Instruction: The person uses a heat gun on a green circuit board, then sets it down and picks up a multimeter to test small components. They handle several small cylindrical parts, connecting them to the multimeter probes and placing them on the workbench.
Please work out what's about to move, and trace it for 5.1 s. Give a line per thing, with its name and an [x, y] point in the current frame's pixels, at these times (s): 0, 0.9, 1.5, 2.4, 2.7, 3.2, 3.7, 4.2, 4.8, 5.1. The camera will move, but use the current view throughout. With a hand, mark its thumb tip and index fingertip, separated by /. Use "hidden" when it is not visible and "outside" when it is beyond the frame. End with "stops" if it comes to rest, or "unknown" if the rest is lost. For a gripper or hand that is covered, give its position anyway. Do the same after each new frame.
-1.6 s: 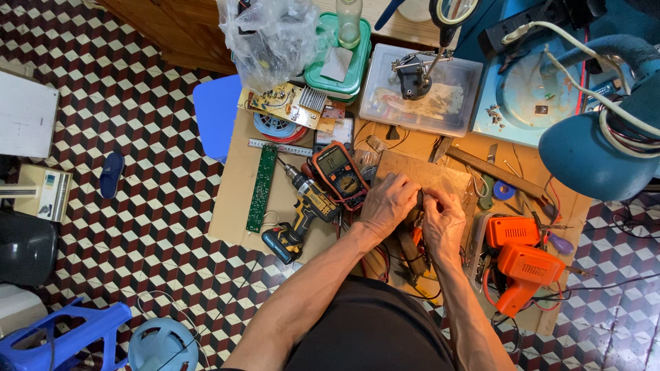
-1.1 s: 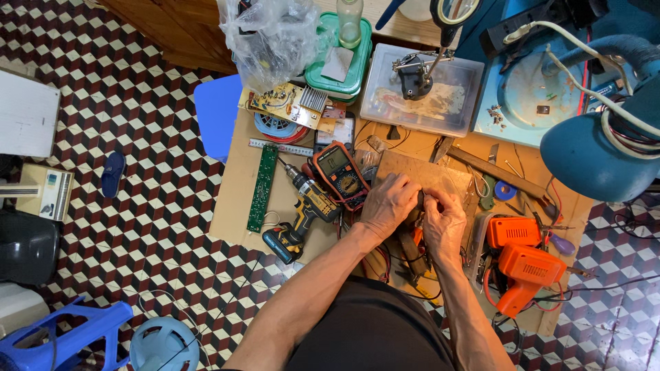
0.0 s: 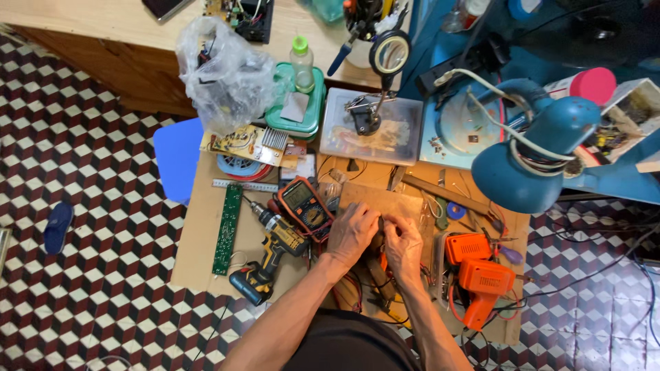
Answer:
black multimeter probe: [381, 233] [465, 248] [398, 225] [443, 190] [434, 187] [434, 186] [401, 244] [394, 252] stops
red multimeter probe: hidden [352, 233] [329, 242] [377, 223] [369, 224] [372, 225] [364, 229] [358, 235] stops
small dark cylindrical component: [381, 216] [390, 211] [396, 207] stops
small dark cylindrical component: hidden hidden hidden hidden [439, 167] [438, 167] [393, 217] [385, 224] stops
left hand: [375, 221]/[375, 216] [364, 224]/[367, 231] [331, 223]/[341, 231] [395, 217]/[392, 221] [386, 218]/[386, 224] [388, 218]/[388, 224] [384, 219]/[385, 219] [376, 226]/[378, 225] stops
right hand: [389, 222]/[385, 219] [468, 223]/[464, 216] [402, 212]/[399, 208] [449, 174]/[448, 169] [439, 172]/[441, 167] [441, 172]/[438, 171] [402, 224]/[396, 217] [394, 232]/[389, 225] stops

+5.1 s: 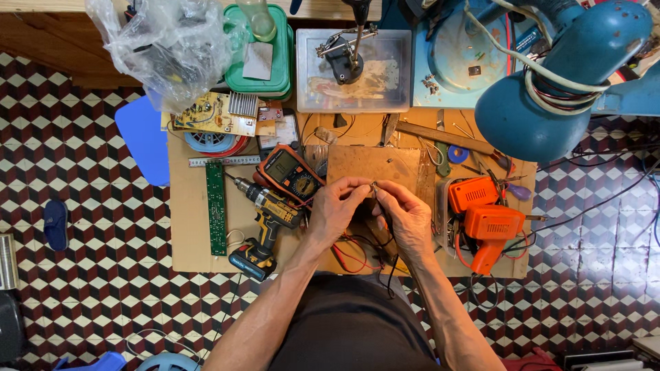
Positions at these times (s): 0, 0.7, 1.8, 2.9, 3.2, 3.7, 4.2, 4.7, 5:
black multimeter probe: [386, 213] [381, 213] [372, 203] stops

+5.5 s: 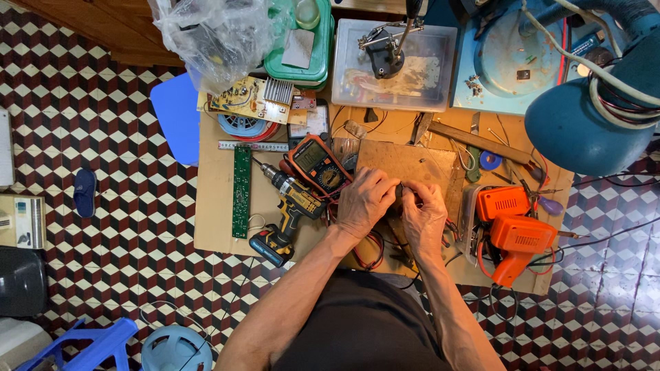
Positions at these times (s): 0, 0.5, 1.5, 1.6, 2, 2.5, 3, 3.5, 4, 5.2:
black multimeter probe: [400, 202] [400, 202] [399, 201] [400, 200] [400, 201] [399, 200] [407, 197] [424, 175] [477, 126] [486, 120]
small dark cylindrical component: [400, 184] [400, 184] [397, 183] [398, 183] [398, 183] [397, 184] [405, 178] [414, 163] stops
left hand: [390, 188]/[394, 181] [389, 188]/[394, 181] [388, 187]/[392, 181] [388, 187]/[393, 180] [388, 187]/[392, 181] [386, 187]/[391, 180] [392, 182]/[393, 172] [393, 166]/[391, 160] stops
right hand: [406, 190]/[405, 184] [406, 190]/[405, 184] [405, 189]/[404, 184] [405, 188]/[403, 183] [405, 189]/[404, 183] [404, 188]/[403, 182] [412, 181]/[411, 177] [431, 170]/[426, 164] [481, 109]/[482, 102] [471, 114]/[468, 121]

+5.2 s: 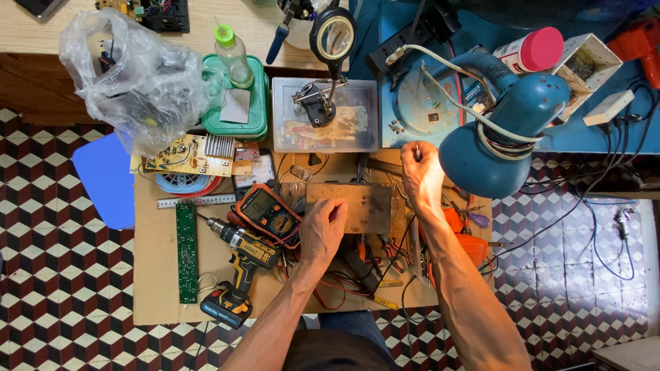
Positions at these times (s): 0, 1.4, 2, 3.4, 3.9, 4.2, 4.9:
black multimeter probe: [418, 154] [532, 326] [375, 248] [363, 230] stops
red multimeter probe: [333, 214] [316, 219] [332, 233] [323, 217] [332, 225] stops
small dark cylindrical component: [417, 144] hidden [360, 220] [356, 212] stops
left hand: [344, 205]/[342, 200] [338, 220]/[338, 208] [357, 228]/[356, 217] [339, 213]/[334, 204] [346, 217]/[345, 208] stops
right hand: [404, 150]/[403, 155] [529, 311]/[514, 282] [375, 232]/[366, 220] [364, 219]/[360, 212] [365, 212]/[362, 206] stops

